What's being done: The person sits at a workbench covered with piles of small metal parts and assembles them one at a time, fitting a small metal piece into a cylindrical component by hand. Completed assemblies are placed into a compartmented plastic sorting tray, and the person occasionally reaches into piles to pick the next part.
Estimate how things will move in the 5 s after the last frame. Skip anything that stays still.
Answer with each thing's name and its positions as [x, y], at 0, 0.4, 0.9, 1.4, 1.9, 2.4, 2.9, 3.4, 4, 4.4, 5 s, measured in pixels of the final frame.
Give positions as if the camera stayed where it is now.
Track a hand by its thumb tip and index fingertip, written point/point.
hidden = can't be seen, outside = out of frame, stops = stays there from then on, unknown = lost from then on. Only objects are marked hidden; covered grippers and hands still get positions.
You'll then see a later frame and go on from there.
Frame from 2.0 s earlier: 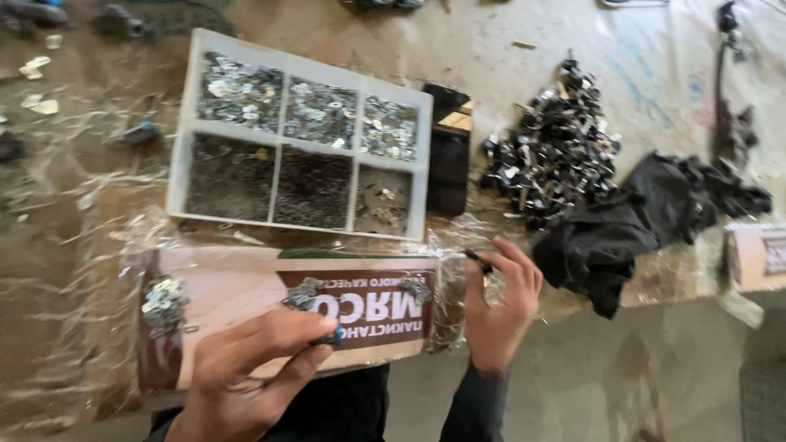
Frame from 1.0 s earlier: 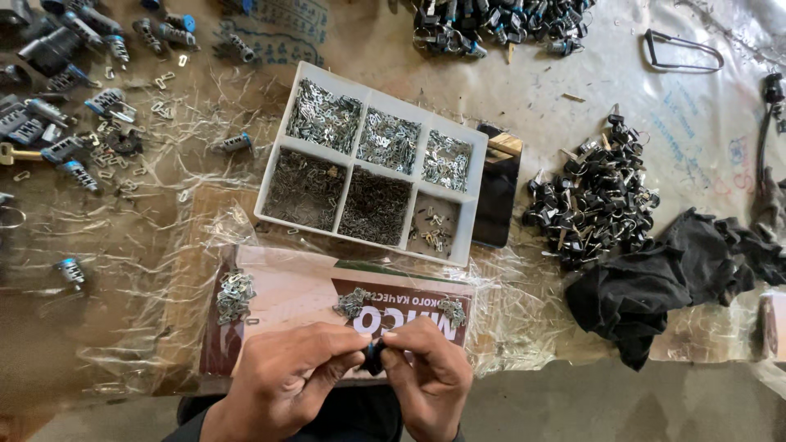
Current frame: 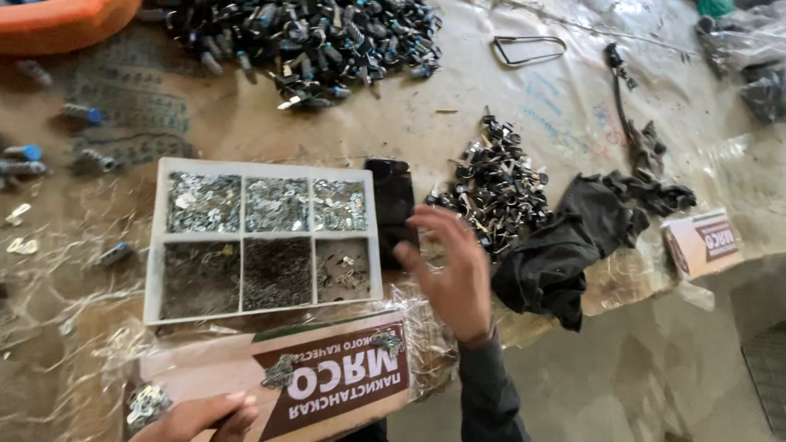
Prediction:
grey lock cylinder with blue cap: [114, 255] [114, 255] [114, 255] [114, 255] [114, 255] [114, 255] [103, 244] [91, 232] [297, 306] [289, 300] [261, 271]
black-headed keys on a ring: hidden hidden hidden hidden hidden [476, 180] [471, 292] [429, 297] stops
left hand: [248, 398]/[234, 386] [268, 385]/[255, 376] [295, 389]/[284, 372] [292, 385]/[283, 370] [282, 393]/[267, 375] [272, 378]/[261, 359] [154, 259]/[160, 234] [121, 245]/[116, 223] [304, 325]/[294, 280] [293, 310]/[277, 267] [269, 288]/[249, 247]
right hand: [409, 245]/[421, 217] [428, 196]/[443, 192] [414, 212]/[434, 184] [398, 216]/[431, 191] [445, 181]/[459, 175] [465, 181]/[476, 172] [484, 280]/[488, 268] [450, 283]/[461, 276] [315, 314]/[317, 294] [309, 307]/[312, 289] [279, 255]/[281, 242]

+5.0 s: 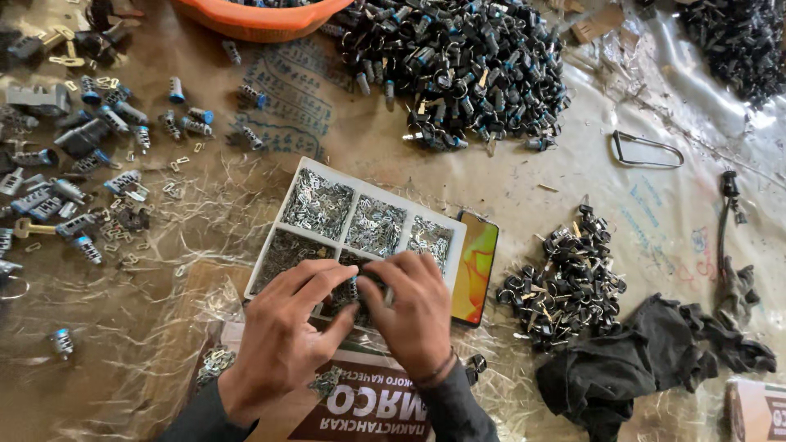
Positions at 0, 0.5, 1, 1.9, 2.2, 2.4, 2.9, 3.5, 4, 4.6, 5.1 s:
grey lock cylinder with blue cap: [348, 292] [350, 291] [350, 295] [354, 299] [356, 303] [357, 305] [360, 306] [362, 305] [356, 292] [354, 297] [352, 300]
left hand: [348, 310]/[347, 269] [351, 310]/[348, 271] [353, 311]/[349, 274] [353, 322]/[350, 279] [358, 325]/[351, 281] [358, 325]/[354, 283] [358, 324]/[355, 285] [357, 323]/[361, 284] [352, 314]/[351, 271] [357, 316]/[351, 274] [358, 318]/[356, 278]
right hand: [364, 281]/[370, 269] [364, 279]/[368, 271] [366, 296]/[365, 294] [382, 299]/[377, 304] [374, 300]/[372, 307] [374, 299]/[373, 305] [382, 309]/[375, 308] [376, 311]/[378, 306] [365, 283]/[368, 275] [368, 294]/[369, 296] [364, 302]/[368, 294]

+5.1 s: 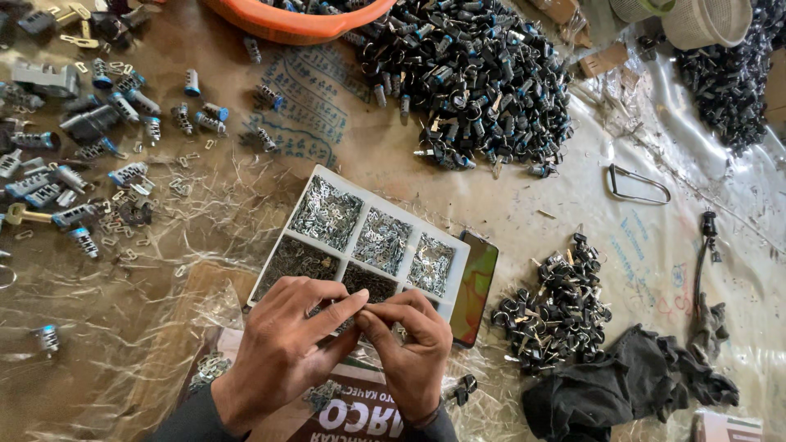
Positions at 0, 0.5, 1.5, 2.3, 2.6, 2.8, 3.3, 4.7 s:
grey lock cylinder with blue cap: [356, 316] [362, 318] [356, 322] [357, 328] [350, 354] [351, 376] outside outside
left hand: [359, 333]/[363, 294] [362, 338]/[360, 296] [362, 339]/[359, 305] [355, 346]/[361, 302] [355, 371]/[362, 327] [359, 392]/[366, 349] outside outside
right hand: [364, 317]/[369, 309] [376, 313]/[379, 321] [368, 322]/[372, 322] [367, 329]/[374, 322] [361, 359]/[372, 332] [361, 385]/[363, 358] outside outside

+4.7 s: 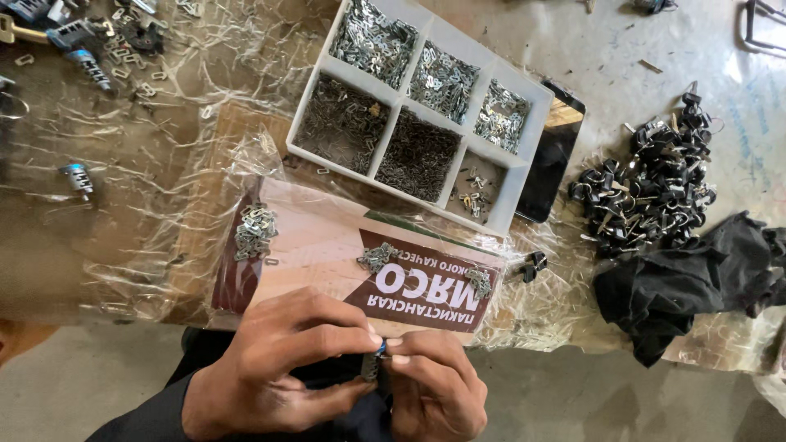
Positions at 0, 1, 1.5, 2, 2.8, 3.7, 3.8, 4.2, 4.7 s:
grey lock cylinder with blue cap: [372, 362] [355, 341] [375, 355] [383, 345] [380, 346] [219, 308] [252, 320] [332, 347] [367, 344]
left hand: [362, 382]/[368, 339] [351, 353]/[352, 311] [371, 368]/[374, 327] [372, 364]/[376, 319] [371, 360]/[381, 325] [230, 332]/[200, 280] [260, 342]/[233, 294] [327, 366]/[327, 317] [361, 363]/[360, 318]
right hand: [383, 353]/[403, 354] [365, 344]/[379, 316] [411, 366]/[413, 361] [380, 379]/[389, 369] [396, 345]/[431, 368] [273, 329]/[290, 282] [305, 338]/[305, 313] [335, 391]/[343, 379] [387, 362]/[398, 357]

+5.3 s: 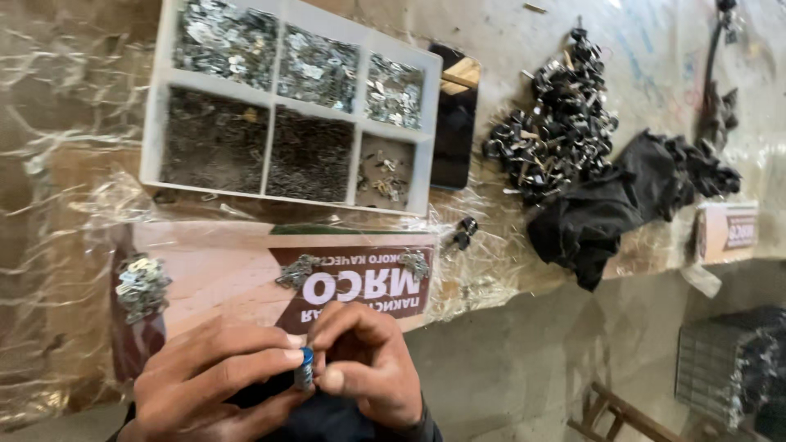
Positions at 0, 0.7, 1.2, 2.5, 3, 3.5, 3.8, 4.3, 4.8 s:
grey lock cylinder with blue cap: [303, 368] [322, 362] [341, 374] [333, 369] [293, 357] [314, 359] [320, 366] [329, 367] [330, 370]
left hand: [300, 381]/[289, 349] [323, 378]/[311, 336] [339, 394]/[330, 349] [325, 392]/[322, 348] [293, 375]/[278, 334] [309, 380]/[302, 338] [318, 386]/[309, 345] [321, 388]/[320, 350] [326, 389]/[324, 347]
right hand: [319, 376]/[324, 347] [355, 337]/[419, 290] [365, 387]/[366, 381] [347, 370]/[350, 340] [307, 333]/[325, 278] [344, 354]/[358, 347] [334, 375]/[344, 363] [338, 382]/[350, 360] [362, 322]/[413, 281]

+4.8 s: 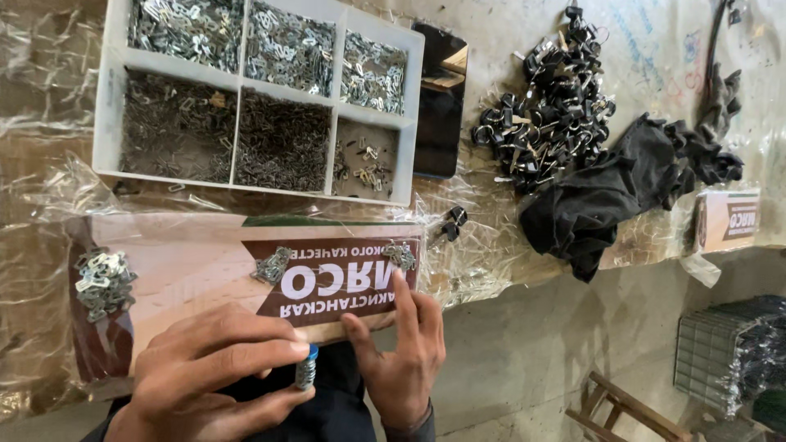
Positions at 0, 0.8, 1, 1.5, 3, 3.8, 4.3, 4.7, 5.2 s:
grey lock cylinder with blue cap: [306, 367] [314, 370] [323, 372] [330, 382] [319, 379] [315, 338] [310, 322] stops
black-headed keys on a ring: [453, 222] [453, 222] [453, 222] [453, 222] [453, 222] [453, 222] [453, 225] [458, 230] [416, 337]
left hand: [303, 386]/[298, 343] [310, 392]/[307, 348] [314, 395]/[314, 351] [325, 405]/[324, 362] [314, 403]/[307, 357] [293, 350]/[306, 325] [293, 333]/[305, 313] [291, 327]/[294, 309] [293, 332]/[295, 313]
right hand: [346, 315]/[398, 273] [340, 339]/[364, 314] [354, 338]/[356, 334] [353, 336]/[354, 330] [337, 387]/[345, 373] [453, 252]/[468, 231] [450, 245]/[462, 221] [455, 248]/[459, 227] [432, 331]/[438, 313]

